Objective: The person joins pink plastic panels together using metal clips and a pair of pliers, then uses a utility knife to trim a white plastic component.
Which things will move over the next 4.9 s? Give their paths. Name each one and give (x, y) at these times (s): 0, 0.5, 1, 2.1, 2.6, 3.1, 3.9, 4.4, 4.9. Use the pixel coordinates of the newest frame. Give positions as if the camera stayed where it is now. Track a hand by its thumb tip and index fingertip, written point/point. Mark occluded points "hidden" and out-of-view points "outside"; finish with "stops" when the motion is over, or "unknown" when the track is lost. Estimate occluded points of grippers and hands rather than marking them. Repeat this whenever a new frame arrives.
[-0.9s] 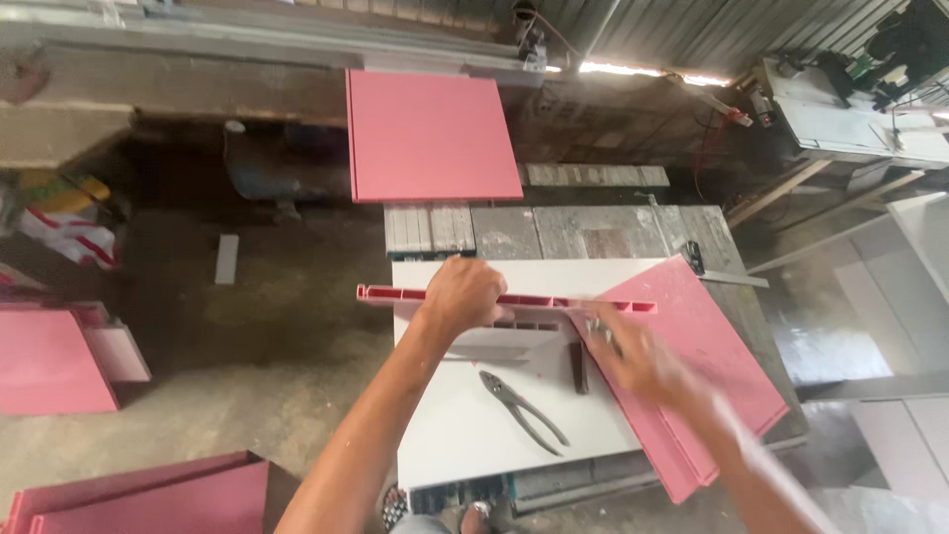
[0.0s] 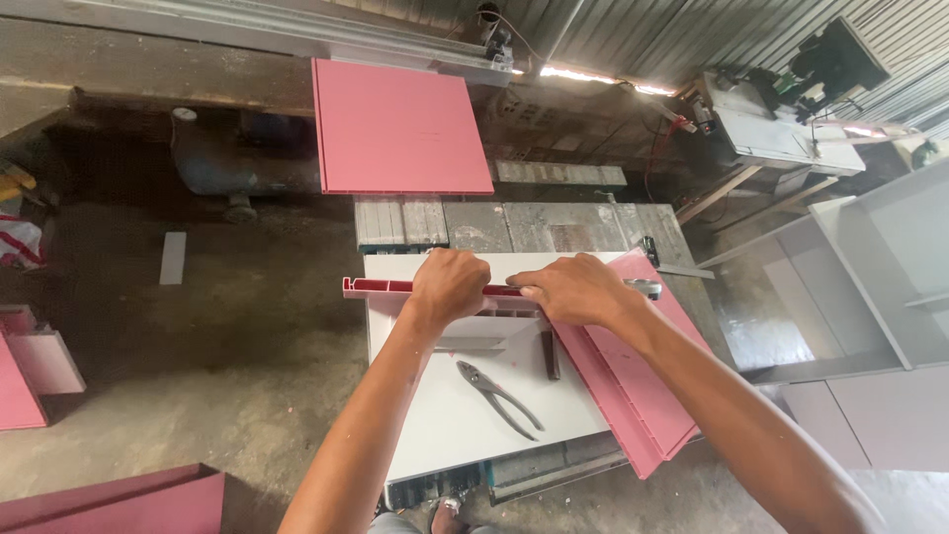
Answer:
silver utility knife: (626, 288) (625, 279) (616, 260) (607, 268) (608, 273) (617, 285) (604, 271) (600, 268) (594, 278)
left hand: (486, 303)/(476, 290) (481, 293)/(474, 283) (480, 275)/(470, 271) (476, 264)/(468, 268) (478, 279)/(467, 278) (474, 285)/(467, 281) (471, 277)/(466, 279) (477, 282)/(466, 277) (484, 284)/(465, 279)
right hand: (523, 291)/(513, 291) (526, 282)/(513, 285) (526, 264)/(520, 271) (521, 267)/(518, 273) (516, 275)/(517, 282) (523, 279)/(513, 281) (523, 275)/(514, 278) (522, 275)/(521, 281) (510, 274)/(515, 282)

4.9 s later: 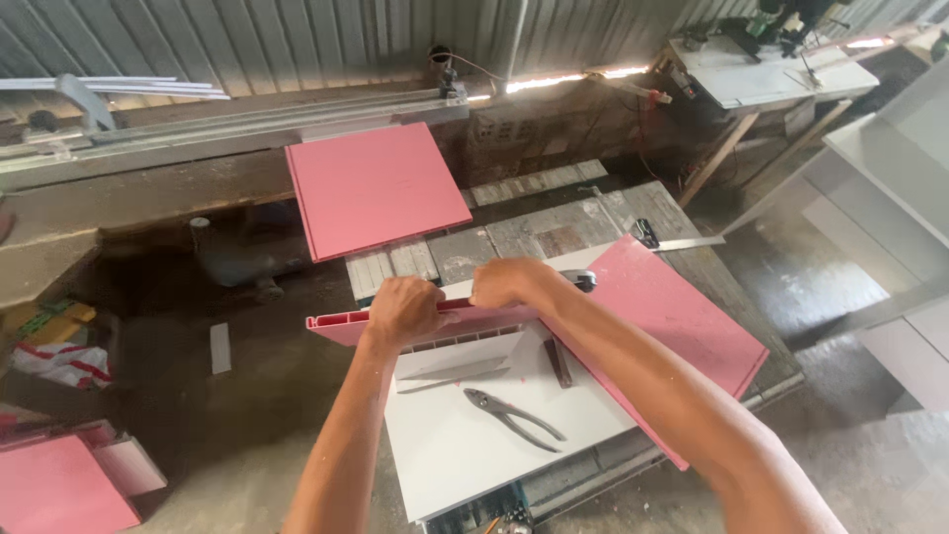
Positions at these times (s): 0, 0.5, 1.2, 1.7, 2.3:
right hand: (481, 296)/(491, 301) (480, 307)/(493, 317) (479, 304)/(487, 302) (479, 299)/(471, 283) (537, 274)/(521, 245)

